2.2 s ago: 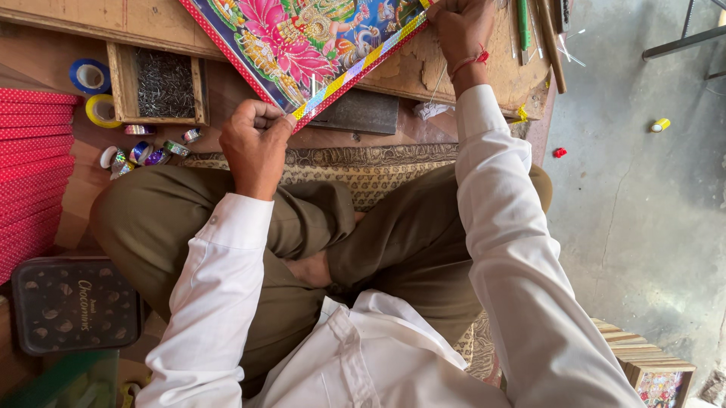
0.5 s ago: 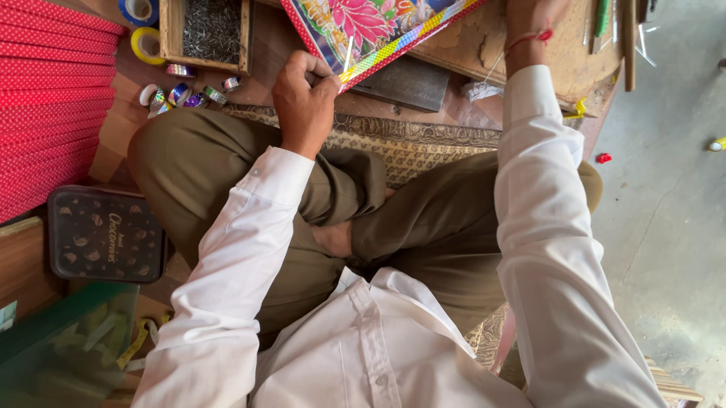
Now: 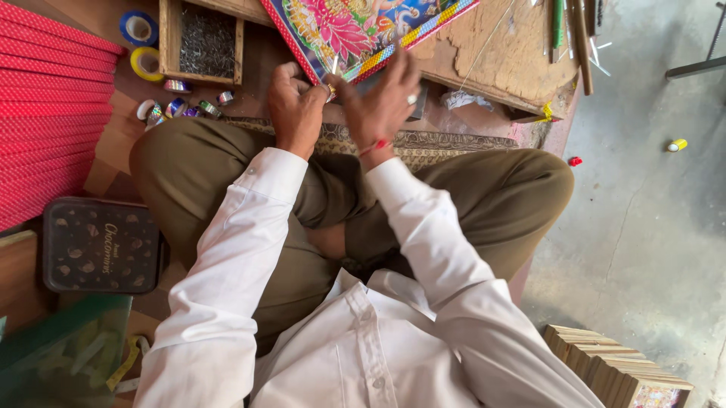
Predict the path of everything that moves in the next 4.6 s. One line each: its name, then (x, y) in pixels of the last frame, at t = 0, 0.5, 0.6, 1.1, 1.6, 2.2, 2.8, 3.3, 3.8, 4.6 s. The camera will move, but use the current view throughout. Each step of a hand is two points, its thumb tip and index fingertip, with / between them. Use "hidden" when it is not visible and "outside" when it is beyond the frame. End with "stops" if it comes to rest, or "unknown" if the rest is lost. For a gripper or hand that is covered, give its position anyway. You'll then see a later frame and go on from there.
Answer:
red-framed blue goddess picture with pink lotus: (357, 20) outside outside outside (365, 19) (368, 26) (365, 18) outside outside (357, 11)
small roll of gold holographic tape: (327, 91) hidden hidden hidden (322, 96) (321, 98) (312, 103) (321, 110) (291, 97) (354, 99)
small clear glass shard: hidden (480, 59) (482, 60) (426, 70) (357, 81) (355, 87) (443, 48) hidden hidden hidden
left hand: (324, 87)/(306, 67) (332, 81)/(310, 64) (331, 81)/(312, 63) (330, 81)/(310, 62) (325, 79)/(317, 66) (323, 81)/(316, 68) (312, 65)/(317, 76) (332, 73)/(339, 81) (285, 52)/(294, 63) (383, 116)/(343, 35)
right hand: (333, 78)/(404, 45) (481, 43)/(510, 49) (477, 47)/(507, 47) (513, 21)/(536, 10) (355, 85)/(357, 53) (349, 89)/(352, 54) (463, 32)/(486, 6) (380, 83)/(389, 72) (426, 47)/(425, 38) (379, 90)/(371, 83)

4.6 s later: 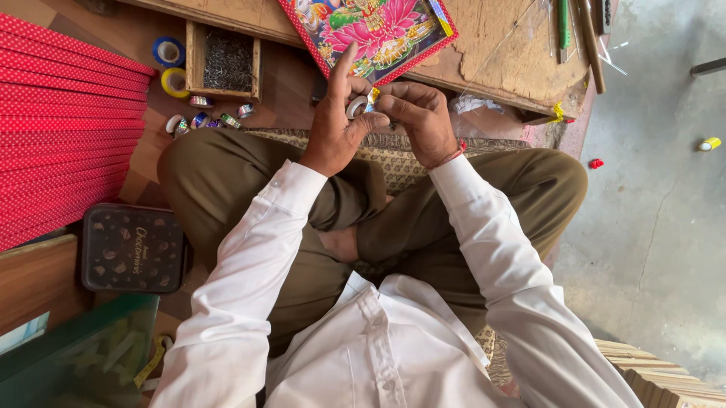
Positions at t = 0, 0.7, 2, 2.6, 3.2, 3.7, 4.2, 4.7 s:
red-framed blue goddess picture with pink lotus: (365, 23) (365, 23) (369, 39) (369, 52) (363, 43) (362, 23) outside (363, 28)
small roll of gold holographic tape: (362, 105) (344, 103) (326, 100) hidden hidden (346, 102) hidden hidden
left hand: (391, 121)/(350, 46) (370, 99)/(352, 107) (349, 95)/(331, 95) (346, 97)/(330, 96) (342, 99)/(321, 84) (346, 96)/(337, 83) (349, 91)/(334, 78) (344, 91)/(335, 74)
right hand: (387, 97)/(379, 90) (399, 80)/(395, 78) (454, 35)/(462, 30) (457, 31)/(472, 24) (440, 37)/(456, 38) (353, 91)/(409, 56) (484, 53)/(513, 61) (384, 85)/(402, 39)

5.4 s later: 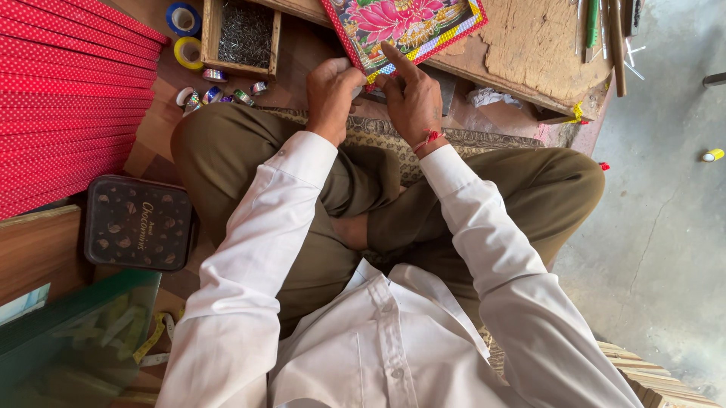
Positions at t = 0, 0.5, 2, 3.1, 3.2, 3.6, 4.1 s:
red-framed blue goddess picture with pink lotus: (399, 17) outside outside outside outside outside outside
small roll of gold holographic tape: hidden (345, 87) (384, 86) (370, 73) (356, 72) hidden hidden
left hand: (358, 70)/(365, 68) (348, 47)/(354, 57) (407, 97)/(378, 22) (393, 77)/(374, 82) (384, 71)/(366, 76) (357, 67)/(333, 85) (355, 65)/(333, 87)
right hand: (381, 81)/(387, 44) (539, 27)/(559, 17) (423, 78)/(414, 74) (425, 54)/(424, 59) (449, 32)/(448, 37) outside (504, 0)/(523, 13)

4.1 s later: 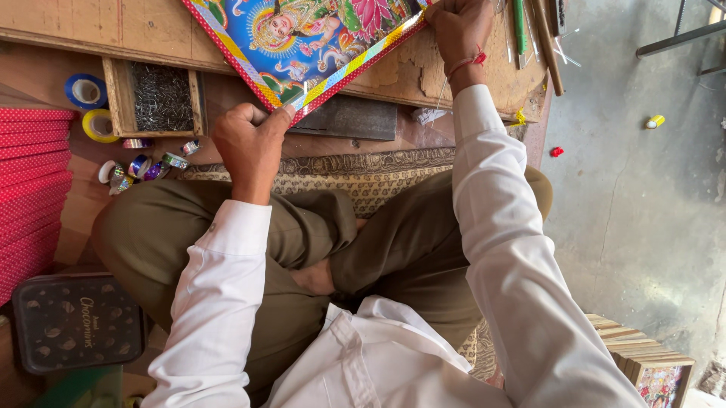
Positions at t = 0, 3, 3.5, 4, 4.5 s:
red-framed blue goddess picture with pink lotus: (304, 23) (318, 53) (318, 33) (318, 15) (329, 36)
small roll of gold holographic tape: hidden (266, 117) (287, 110) hidden hidden
small clear glass shard: hidden hidden hidden (449, 68) (336, 78)
left hand: (289, 106)/(270, 132) (284, 107)/(265, 108) (284, 104)/(266, 102) (299, 101)/(283, 103) (295, 104)/(284, 104)
right hand: (433, 11)/(453, 23) outside (296, 103)/(359, 55) (446, 55)/(476, 52) (343, 92)/(349, 57)

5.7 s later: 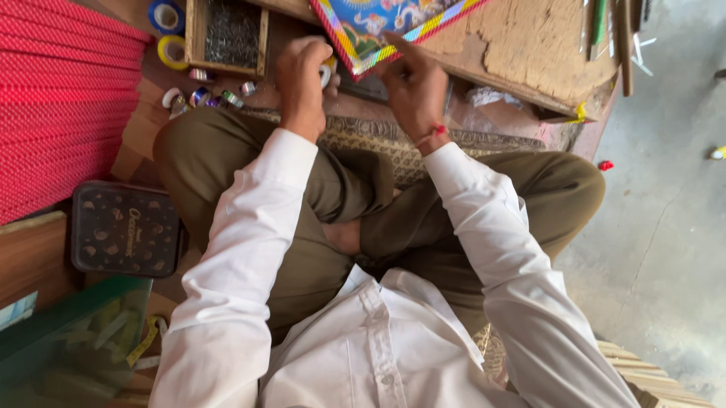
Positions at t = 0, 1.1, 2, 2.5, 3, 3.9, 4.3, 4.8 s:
red-framed blue goddess picture with pink lotus: (391, 16) outside outside outside outside outside hidden hidden
small roll of gold holographic tape: (326, 73) (318, 93) (329, 70) (343, 70) (375, 59) (375, 50) (357, 54) (301, 71)
left hand: (325, 47)/(333, 46) (332, 64)/(331, 75) (333, 32)/(341, 39) (348, 35)/(350, 44) (373, 23)/(377, 31) (376, 15)/(383, 26) (356, 19)/(360, 22) (276, 22)/(289, 28)
right hand: (393, 63)/(393, 28) outside outside outside outside outside outside (463, 64)/(447, 23)

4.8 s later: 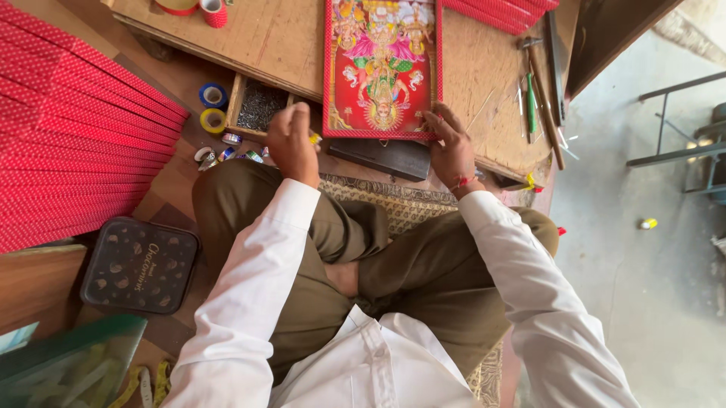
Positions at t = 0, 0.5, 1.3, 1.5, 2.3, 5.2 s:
small roll of gold holographic tape: (313, 139) (350, 173) (380, 153) (380, 155) (349, 149) (347, 148)
red-framed deity picture with red background: (382, 62) (373, 70) (388, 90) (388, 90) (367, 80) (364, 100)
left hand: (299, 103)/(306, 109) (361, 141)/(346, 165) (394, 166)/(384, 114) (396, 168)/(389, 117) (366, 145)/(352, 158) (363, 148)/(352, 148)
right hand: (438, 141)/(425, 112) (435, 128)/(434, 102) (397, 152)/(389, 148) (398, 152)/(392, 153) (449, 95)/(448, 96) (426, 111)/(452, 102)

